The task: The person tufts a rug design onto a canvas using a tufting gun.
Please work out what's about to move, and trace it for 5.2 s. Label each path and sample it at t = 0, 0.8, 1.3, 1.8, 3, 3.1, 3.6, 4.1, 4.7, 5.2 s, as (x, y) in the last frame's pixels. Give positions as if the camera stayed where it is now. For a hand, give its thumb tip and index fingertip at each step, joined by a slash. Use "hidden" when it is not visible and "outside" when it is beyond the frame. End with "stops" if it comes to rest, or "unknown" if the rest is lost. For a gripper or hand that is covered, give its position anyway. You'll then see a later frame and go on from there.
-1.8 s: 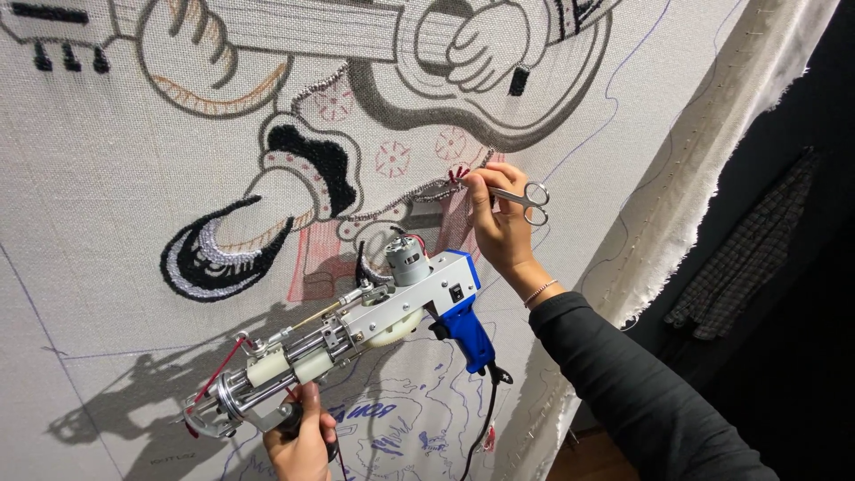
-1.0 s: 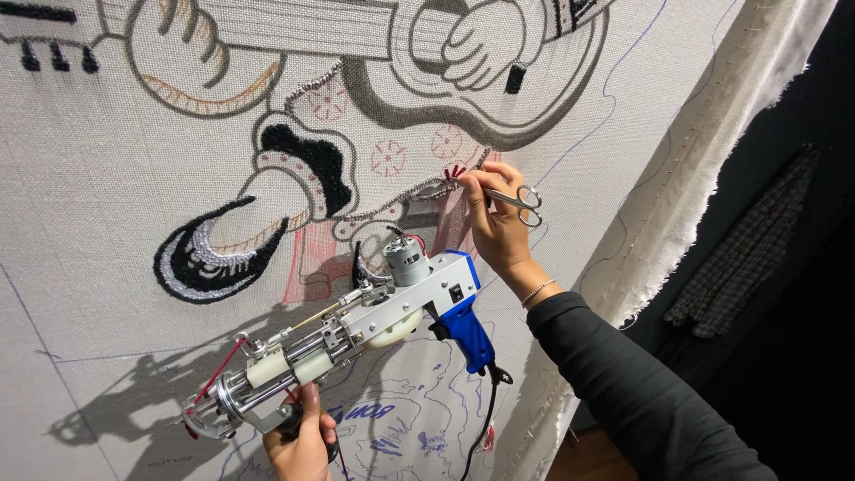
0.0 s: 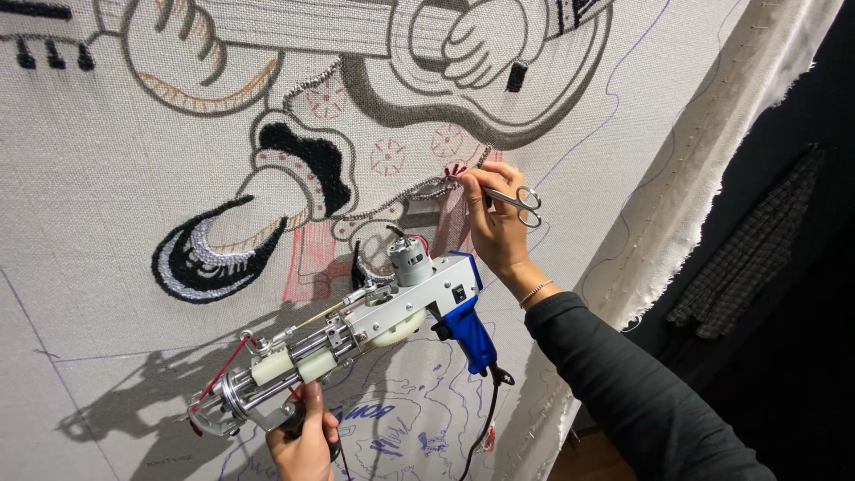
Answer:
right hand: (465, 183)/(462, 178) (471, 182)/(469, 176) (463, 186)/(462, 177) (463, 185)/(460, 178) (462, 180)/(459, 175) (459, 180)/(459, 173) (475, 181)/(465, 180) (482, 179)/(471, 177) (474, 175)/(467, 174) (474, 177)/(469, 174)

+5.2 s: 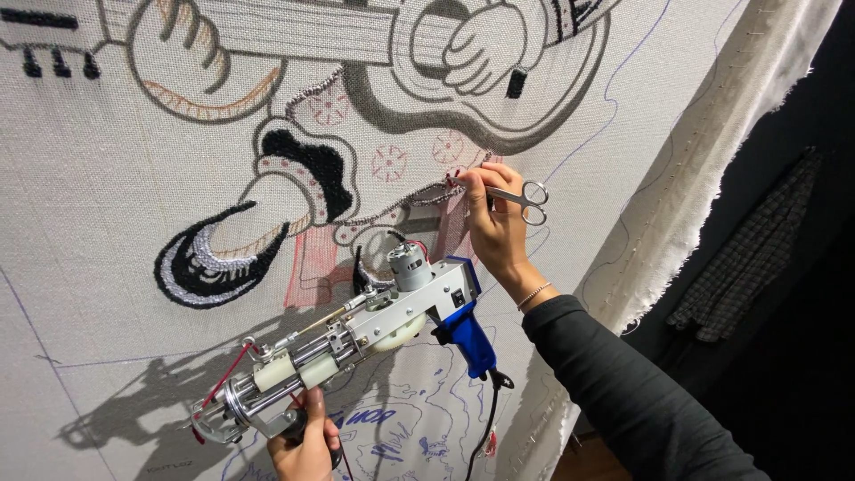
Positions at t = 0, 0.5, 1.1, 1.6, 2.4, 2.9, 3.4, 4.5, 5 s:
right hand: (466, 182)/(461, 179) (475, 183)/(464, 181) (456, 182)/(455, 172) (471, 182)/(462, 182) (480, 178)/(468, 179) (477, 176)/(466, 177) (473, 177)/(464, 178) (476, 190)/(469, 186) (486, 190)/(474, 187)

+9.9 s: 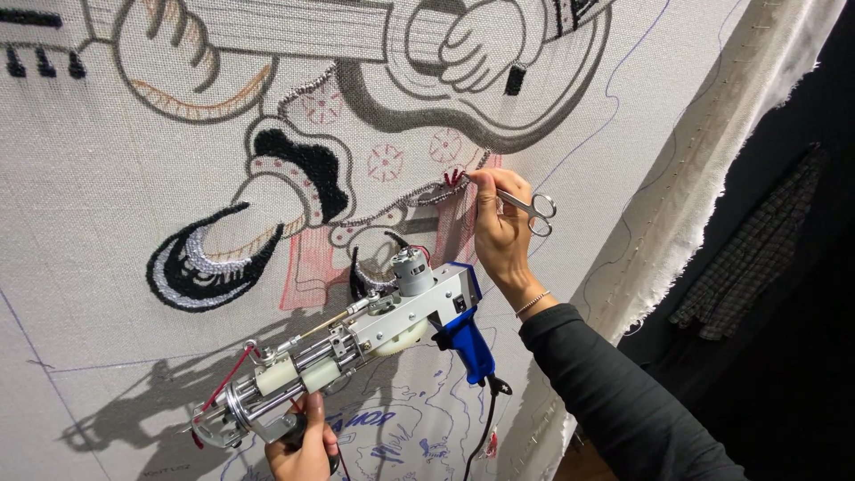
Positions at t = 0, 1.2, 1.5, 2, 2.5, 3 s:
small metal scissors: (514, 203) (516, 201) (514, 199) (515, 199) (550, 209) (555, 371)
left hand: (319, 397)/(322, 395) (319, 396)/(322, 395) (319, 395)/(322, 395) (318, 397)/(321, 396) (316, 396)/(318, 392) (333, 383)/(333, 376)
right hand: (479, 182)/(471, 179) (486, 179)/(476, 180) (478, 179)/(468, 178) (485, 177)/(475, 177) (518, 182)/(495, 192) (539, 378)/(536, 401)

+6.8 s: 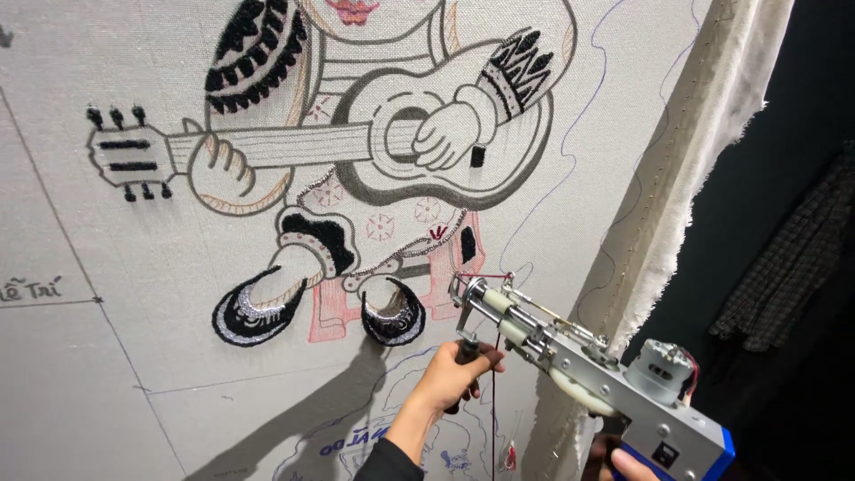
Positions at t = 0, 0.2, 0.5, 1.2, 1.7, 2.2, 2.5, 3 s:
tufting gun with blue handle: (588, 374) (585, 359) (581, 351) (576, 340) (567, 338) (543, 338) (523, 331) (517, 323)
left hand: (495, 357)/(495, 356) (485, 341)/(489, 343) (479, 340)/(481, 343) (476, 339)/(475, 344) (480, 340)/(473, 342) (466, 319)/(460, 323) (445, 303)/(429, 310) (435, 290)/(416, 293)

